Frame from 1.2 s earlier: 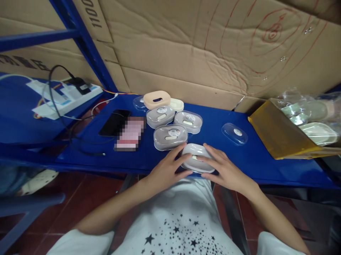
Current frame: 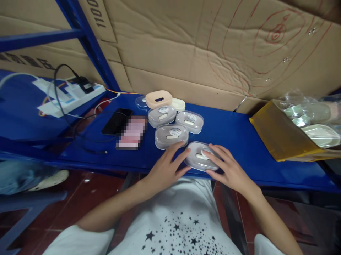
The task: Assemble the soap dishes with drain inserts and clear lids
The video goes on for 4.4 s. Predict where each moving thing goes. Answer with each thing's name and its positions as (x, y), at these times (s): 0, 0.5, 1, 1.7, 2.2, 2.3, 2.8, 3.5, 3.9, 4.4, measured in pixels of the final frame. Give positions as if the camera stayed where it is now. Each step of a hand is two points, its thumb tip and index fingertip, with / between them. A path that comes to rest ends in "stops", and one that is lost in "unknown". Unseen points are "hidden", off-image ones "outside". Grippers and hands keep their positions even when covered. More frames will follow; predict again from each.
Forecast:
gray drain insert: (202, 157) (252, 130) stops
clear lid with sticker: (203, 154) (253, 127) stops
gray drain insert: (172, 137) (214, 140) (260, 150) stops
clear lid with sticker: (172, 133) (214, 136) (262, 147) stops
gray drain insert: (190, 123) (190, 123) (209, 121) (228, 114) stops
clear lid with sticker: (191, 119) (191, 119) (209, 118) (229, 112) stops
gray drain insert: (163, 117) (163, 117) (169, 116) (232, 132) (229, 130) stops
clear lid with sticker: (163, 112) (163, 112) (169, 112) (232, 128) (230, 127) stops
peach drain insert: (159, 98) (159, 98) (159, 98) (164, 98) (159, 100) (161, 101) (195, 119) (191, 134) (187, 138) (184, 139)
cream soap dish base: (178, 105) (178, 105) (178, 105) (178, 105) (178, 103) (180, 106) (195, 141) (192, 145) (189, 147) hidden
clear lid with sticker: (142, 102) (142, 102) (142, 102) (142, 102) (142, 102) (142, 102) (142, 102) (142, 102) (142, 102) (152, 105)
left hand: (188, 164)/(190, 147) (205, 159)/(210, 144) (172, 127)/(170, 115) (165, 104)/(164, 94) (162, 101)/(156, 95) (165, 106)/(159, 99) (190, 131)/(188, 119) (191, 148)/(188, 137) (183, 151)/(183, 139) (176, 151)/(179, 138)
right hand: (211, 169)/(206, 151) (211, 125)/(206, 114) (215, 128)/(212, 117) (204, 134)/(200, 129) (172, 117)/(172, 106) (175, 120)/(174, 112) (206, 139)/(202, 127) (202, 141)/(194, 132) (198, 147)/(191, 138) (164, 111)/(158, 104)

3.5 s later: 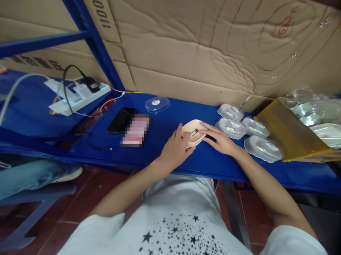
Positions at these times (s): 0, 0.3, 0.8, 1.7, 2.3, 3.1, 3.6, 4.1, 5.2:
gray drain insert: (230, 113) (230, 113) (230, 113) (230, 113) (230, 113) (230, 113) (230, 113) (230, 113) (222, 116)
clear lid with sticker: (231, 110) (231, 110) (231, 110) (231, 110) (231, 110) (231, 110) (231, 110) (231, 110) (223, 112)
gray drain insert: (231, 129) (231, 129) (231, 129) (231, 129) (231, 129) (231, 129) (226, 128) (197, 138) (197, 138)
clear lid with sticker: (232, 125) (232, 125) (232, 125) (232, 125) (232, 125) (232, 125) (227, 125) (213, 118) (209, 124)
peach drain insert: (193, 132) (189, 136) (186, 137) (184, 143) (183, 140) (187, 128) (186, 113) (189, 113) (190, 115)
clear lid with sticker: (157, 104) (157, 104) (155, 104) (195, 122) (182, 135) (187, 124) (186, 109) (188, 108) (184, 107)
left hand: (193, 147)/(190, 136) (185, 150)/(185, 138) (178, 149)/(181, 137) (178, 153)/(178, 130) (180, 150)/(178, 129) (179, 148)/(174, 125) (179, 148)/(177, 128) (190, 112)/(185, 102) (190, 117)/(187, 110)
right hand: (204, 140)/(196, 130) (200, 146)/(193, 137) (166, 110)/(161, 103) (204, 130)/(200, 120) (193, 151)/(187, 135) (196, 138)/(191, 128) (219, 126)/(220, 112) (218, 119)/(216, 117) (223, 117)/(226, 112)

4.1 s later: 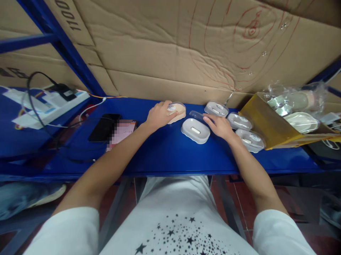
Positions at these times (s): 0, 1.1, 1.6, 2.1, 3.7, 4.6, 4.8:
gray drain insert: (240, 122) (240, 122) (240, 122) (233, 122) stops
clear lid with sticker: (240, 120) (240, 120) (240, 120) (233, 119) hidden hidden hidden
clear lid with sticker: (252, 138) (252, 138) (252, 138) (252, 138) (215, 120) (223, 132) (223, 132)
gray drain insert: (216, 110) (208, 113) (204, 113) (204, 113) (204, 113) (204, 110) (204, 107)
clear lid with sticker: (217, 108) (209, 110) (217, 106) (217, 110) stops
clear lid with sticker: (199, 116) (190, 120) stops
clear lid with sticker: (174, 108) (169, 108) (160, 108) stops
left hand: (177, 112)/(171, 102) (177, 117)/(174, 110) (179, 123)/(176, 118) (172, 122)/(175, 118) (170, 122)/(174, 118) (172, 117)/(171, 113) (173, 113)/(173, 109)
right hand: (205, 116)/(203, 115) (209, 114)/(212, 109) (224, 107)/(222, 105) (237, 118)/(237, 112) (220, 111)/(219, 113) (203, 121)/(201, 112) (205, 112)/(204, 106)

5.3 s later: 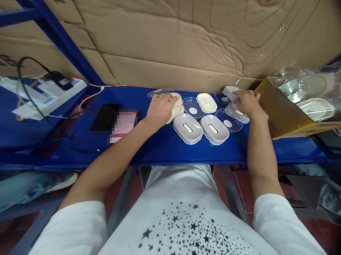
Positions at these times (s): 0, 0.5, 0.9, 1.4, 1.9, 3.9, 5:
gray drain insert: (237, 112) (237, 112) (237, 112) (238, 112) hidden (237, 104) (240, 93)
gray drain insert: (214, 129) (214, 129) (214, 129) (214, 129) (214, 129) (215, 139) (184, 89)
gray drain insert: (188, 128) (191, 128) (193, 127) (191, 99) (177, 98) (181, 101) (181, 101)
peach drain insert: (175, 100) (159, 102) stops
left hand: (171, 106)/(178, 103) (180, 134)/(189, 131) (187, 133)/(192, 130) (186, 109)/(188, 104) (174, 105)/(181, 102) (211, 152)/(213, 147) (187, 101)/(191, 96)
right hand: (234, 100)/(232, 94) (242, 114)/(238, 109) (236, 116)/(233, 108) (233, 110)/(231, 111) unknown

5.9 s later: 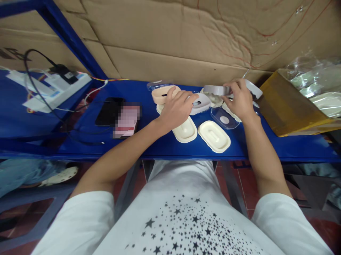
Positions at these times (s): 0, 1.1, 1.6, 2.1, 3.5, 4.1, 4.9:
gray drain insert: (215, 91) (206, 89) stops
cream soap dish base: (214, 136) (214, 136) (214, 136) (214, 136) (214, 136) (214, 136) (208, 129)
gray drain insert: (198, 103) (192, 101) (192, 101) (192, 101) (184, 118) (181, 134) (181, 139)
cream soap dish base: (185, 130) (185, 130) (185, 130) (184, 125) (175, 132) (177, 142) hidden
left hand: (190, 104)/(198, 98) (174, 100)/(169, 107) (175, 104)/(171, 108) (168, 131)/(179, 131) (174, 145)/(169, 114) (174, 149)/(181, 134) (174, 152)/(176, 130)

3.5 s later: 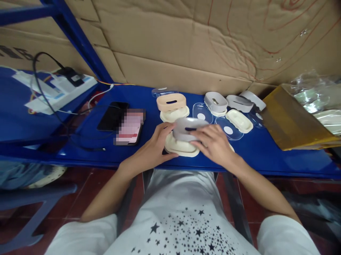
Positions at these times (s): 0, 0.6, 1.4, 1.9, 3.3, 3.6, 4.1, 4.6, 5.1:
cream soap dish base: (229, 147) (229, 147) (212, 140) (225, 140) (221, 140) stops
gray drain insert: (190, 129) (185, 144) (186, 149) (180, 145) (183, 143) (183, 143) (183, 146) (184, 146) (182, 144)
clear lid with sticker: (202, 114) (202, 114) (202, 114) (202, 114) (198, 113) (189, 134) (183, 140) stops
cream soap dish base: (182, 145) (183, 155) hidden hidden (184, 154) (184, 154) (183, 157) hidden hidden
left hand: (177, 155)/(175, 124) (177, 159)/(185, 144) (177, 162)/(181, 140) (172, 158)/(173, 147) (178, 148)/(178, 130) (180, 152)/(185, 136) (176, 152)/(177, 140) (177, 158)/(179, 147) (177, 156)/(179, 145)
right hand: (191, 143)/(188, 135) (191, 161)/(177, 153) (223, 152)/(216, 144) (248, 143)/(237, 141) (222, 107)/(217, 112) (211, 123)/(202, 123) (193, 157)/(186, 139) (194, 158)/(188, 147) (195, 154)/(186, 146)

